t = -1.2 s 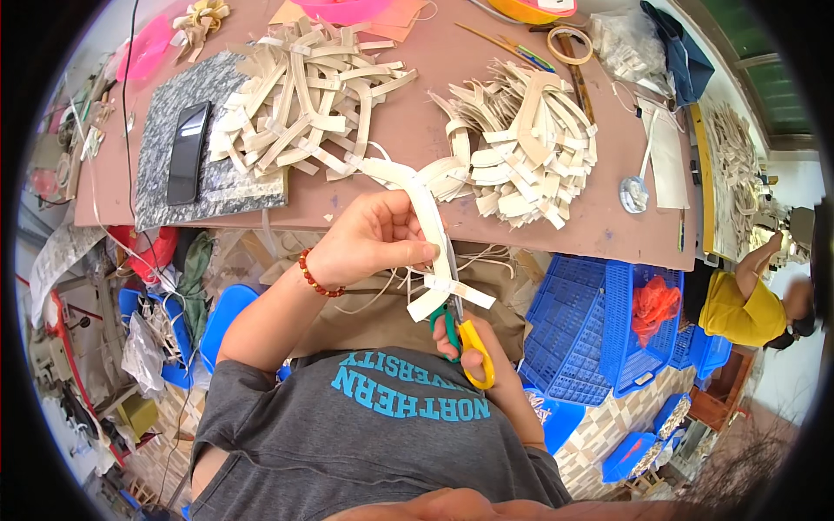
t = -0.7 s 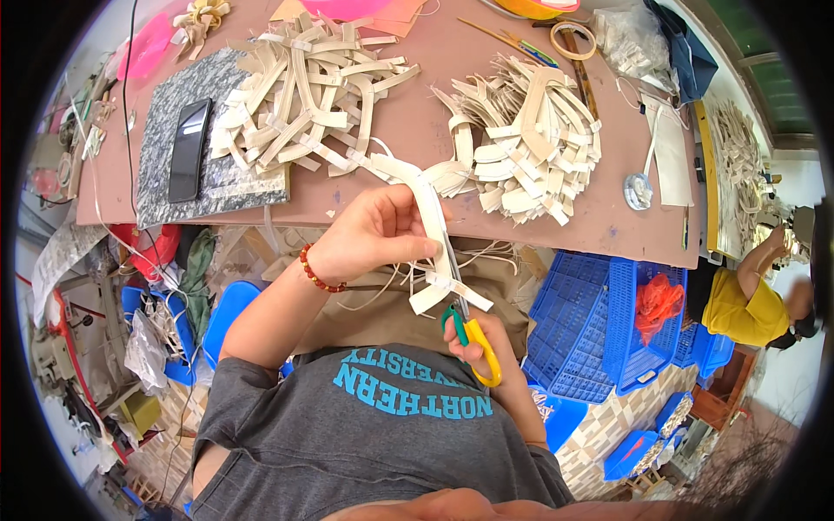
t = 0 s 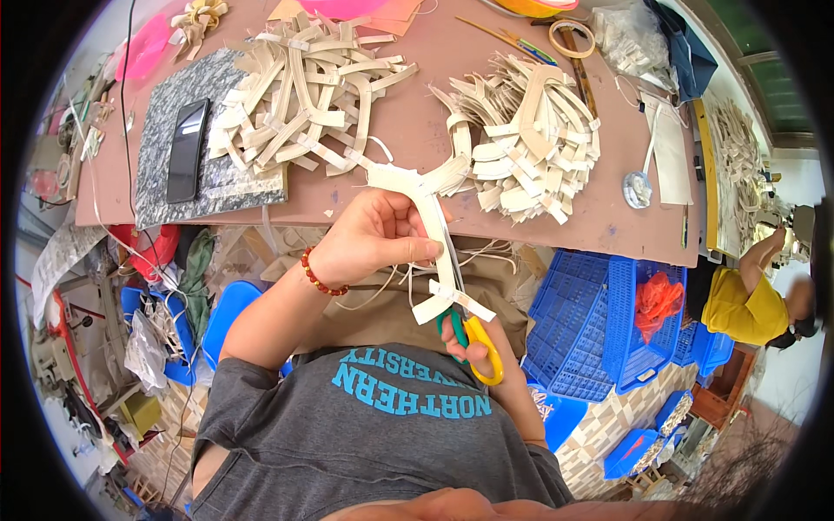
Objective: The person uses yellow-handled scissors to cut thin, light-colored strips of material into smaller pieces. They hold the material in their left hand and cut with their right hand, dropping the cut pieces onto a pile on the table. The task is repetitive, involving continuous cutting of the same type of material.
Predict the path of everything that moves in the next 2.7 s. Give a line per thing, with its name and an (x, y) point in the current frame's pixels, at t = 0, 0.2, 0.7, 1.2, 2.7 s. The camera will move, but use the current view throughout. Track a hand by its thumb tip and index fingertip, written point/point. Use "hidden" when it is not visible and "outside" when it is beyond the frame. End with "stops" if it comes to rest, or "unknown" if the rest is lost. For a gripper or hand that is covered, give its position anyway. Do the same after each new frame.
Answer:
cream Y-shaped strap piece: (434, 224) (434, 226) (440, 232) (438, 236) (433, 244)
left hand: (436, 250)/(444, 222) (434, 249)/(445, 222) (430, 237)/(441, 215) (433, 246)/(446, 225) (423, 232)/(437, 206)
right hand: (470, 344)/(448, 337) (454, 331)/(452, 337) (450, 333)/(444, 320) (453, 331)/(446, 327) (448, 343)/(450, 336)

